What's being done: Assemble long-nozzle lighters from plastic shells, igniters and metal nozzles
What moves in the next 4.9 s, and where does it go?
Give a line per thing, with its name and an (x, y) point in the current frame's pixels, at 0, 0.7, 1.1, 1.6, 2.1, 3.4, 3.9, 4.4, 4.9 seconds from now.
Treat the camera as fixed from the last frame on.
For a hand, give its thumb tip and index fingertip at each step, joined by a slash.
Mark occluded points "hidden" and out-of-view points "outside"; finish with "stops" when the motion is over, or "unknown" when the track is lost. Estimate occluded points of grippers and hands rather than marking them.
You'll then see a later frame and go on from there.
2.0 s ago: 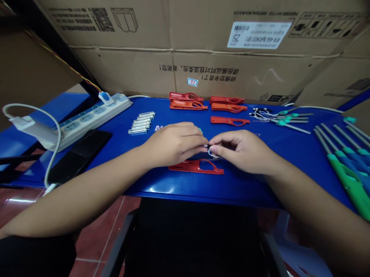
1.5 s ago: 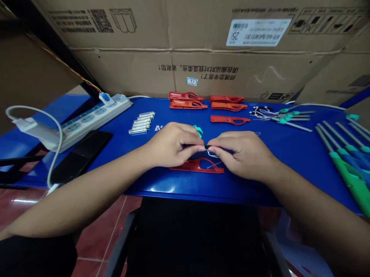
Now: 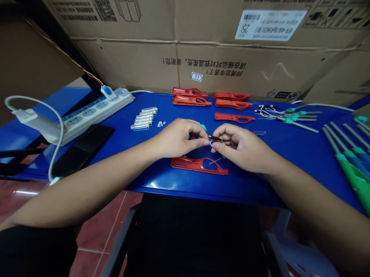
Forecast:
metal nozzle with teal collar and wired igniter: (230, 144) (232, 147) (235, 148) (237, 147) (234, 147) (233, 146) (232, 149) (229, 157) (234, 147)
left hand: (210, 143)/(208, 145) (204, 150)/(205, 153) (210, 157)/(206, 158) (213, 142)/(208, 146) (208, 142)/(205, 147) (205, 149)/(203, 148) (208, 143)/(207, 141) (208, 140)/(206, 138) (206, 134)/(204, 136)
right hand: (211, 146)/(214, 141) (213, 152)/(212, 155) (212, 157)/(211, 158) (212, 154)/(213, 158) (209, 151)/(210, 141) (208, 150)/(205, 152) (211, 152)/(205, 134) (211, 161)/(211, 160) (207, 154)/(211, 150)

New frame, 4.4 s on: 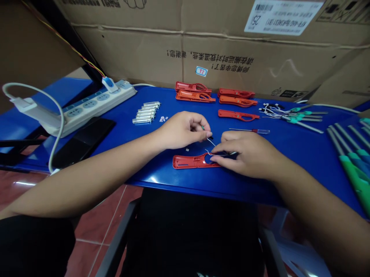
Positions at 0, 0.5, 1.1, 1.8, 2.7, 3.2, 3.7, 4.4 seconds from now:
metal nozzle with teal collar and wired igniter: (232, 155) (238, 145) (235, 145) (241, 145) (242, 162) (241, 159) (239, 142) (239, 141)
left hand: (212, 136)/(209, 134) (210, 131)/(207, 132) (209, 132)/(208, 130) (210, 128)/(210, 129) (209, 128)/(209, 130) (212, 131)/(210, 129) (215, 135)/(212, 134) (216, 135)/(213, 132)
right hand: (214, 158)/(213, 157) (209, 151)/(213, 147) (210, 146)/(205, 146) (214, 139)/(215, 141) (229, 166)/(218, 166) (224, 165)/(216, 167) (220, 141)/(218, 141) (223, 139)/(221, 141)

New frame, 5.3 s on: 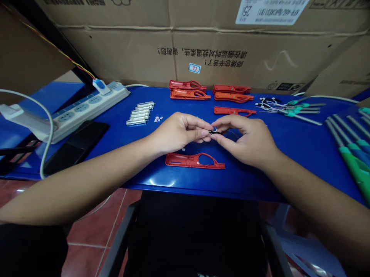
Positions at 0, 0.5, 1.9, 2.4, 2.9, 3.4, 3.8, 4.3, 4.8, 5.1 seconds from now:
metal nozzle with teal collar and wired igniter: (234, 136) (235, 137) (228, 143) (229, 146) (230, 147) (231, 148) (233, 149) (234, 153) (234, 154) (244, 166)
tiny white plastic cap: (183, 149) (184, 149) (201, 137) (204, 138) (206, 136) (206, 136) (209, 133) (210, 135) hidden hidden
left hand: (214, 134)/(214, 130) (184, 146)/(186, 146) (200, 138)/(208, 128) (206, 139)/(213, 127) (206, 137)/(213, 127) (206, 137)/(213, 127) (211, 134)/(214, 124) (219, 135)/(210, 141) (212, 138)/(209, 140) (205, 133)/(199, 138)
right hand: (214, 136)/(213, 128) (216, 137)/(212, 133) (214, 141)/(208, 140) (215, 140)/(208, 139) (215, 140)/(208, 138) (215, 139)/(208, 137) (216, 136)/(211, 135) (217, 136)/(212, 137) (215, 141)/(208, 135) (233, 127)/(234, 127)

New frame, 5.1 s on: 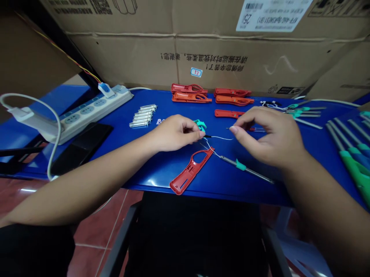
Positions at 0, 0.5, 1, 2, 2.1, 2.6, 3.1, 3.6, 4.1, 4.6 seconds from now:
red plastic lighter shell half: (192, 170) (194, 169) (200, 169) (208, 186) stops
metal nozzle with teal collar and wired igniter: (244, 168) (250, 164) (261, 155) (258, 190) (260, 191) (262, 193) (260, 193) (258, 197) (256, 199) (257, 201)
left hand: (205, 136)/(200, 141) (197, 186)/(189, 164) (202, 158)/(206, 144) (224, 181)/(229, 179) (225, 184)/(230, 179) (227, 187)/(233, 183) (226, 185)/(232, 180) (222, 188)/(225, 186) (219, 188)/(221, 186) (220, 192)/(221, 192)
right hand: (233, 131)/(234, 131) (244, 164)/(237, 158) (251, 157)/(246, 152) (241, 183)/(228, 179) (242, 183)/(229, 181) (242, 189)/(231, 191) (238, 190)/(228, 192) (240, 196)/(227, 197) (240, 197)/(228, 200) (239, 200)/(227, 200)

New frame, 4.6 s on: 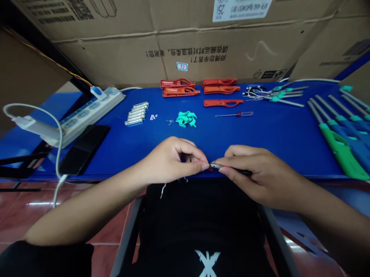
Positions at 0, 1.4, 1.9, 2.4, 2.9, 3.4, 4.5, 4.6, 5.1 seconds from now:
metal nozzle with teal collar and wired igniter: (239, 170) (238, 172) (238, 170) (237, 171) (234, 177) (232, 173) (240, 124) (237, 121) (237, 115)
left hand: (208, 168)/(209, 168) (208, 168)/(206, 170) (206, 171)/(213, 168) (209, 171)/(210, 167) (209, 178)/(206, 174) (204, 174)/(208, 155) (184, 110)/(196, 120) (187, 128)/(197, 130) (174, 123)/(183, 120)
right hand: (223, 172)/(215, 175) (225, 174)/(212, 176) (224, 173)/(216, 178) (223, 173)/(216, 178) (222, 179)/(218, 184) (217, 173)/(208, 173) (221, 128)/(207, 124) (218, 122)/(204, 120) (221, 118)/(209, 114)

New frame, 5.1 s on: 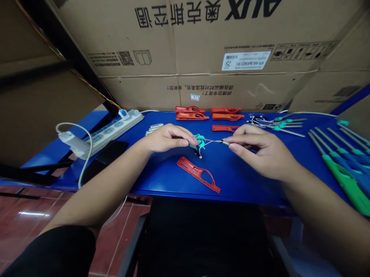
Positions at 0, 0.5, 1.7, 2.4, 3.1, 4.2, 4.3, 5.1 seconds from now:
metal nozzle with teal collar and wired igniter: (245, 145) (236, 161) (235, 173) (234, 170) (230, 159) (230, 154) stops
left hand: (191, 147)/(197, 144) (198, 150)/(203, 148) (207, 167)/(209, 166) (203, 165)/(206, 167) (208, 159)/(208, 160) (206, 162)/(204, 161) (208, 164)/(206, 163) (208, 165)/(208, 159)
right hand: (231, 146)/(221, 142) (223, 161)/(214, 155) (224, 171)/(217, 167) (223, 169)/(216, 165) (219, 159)/(211, 158) stops

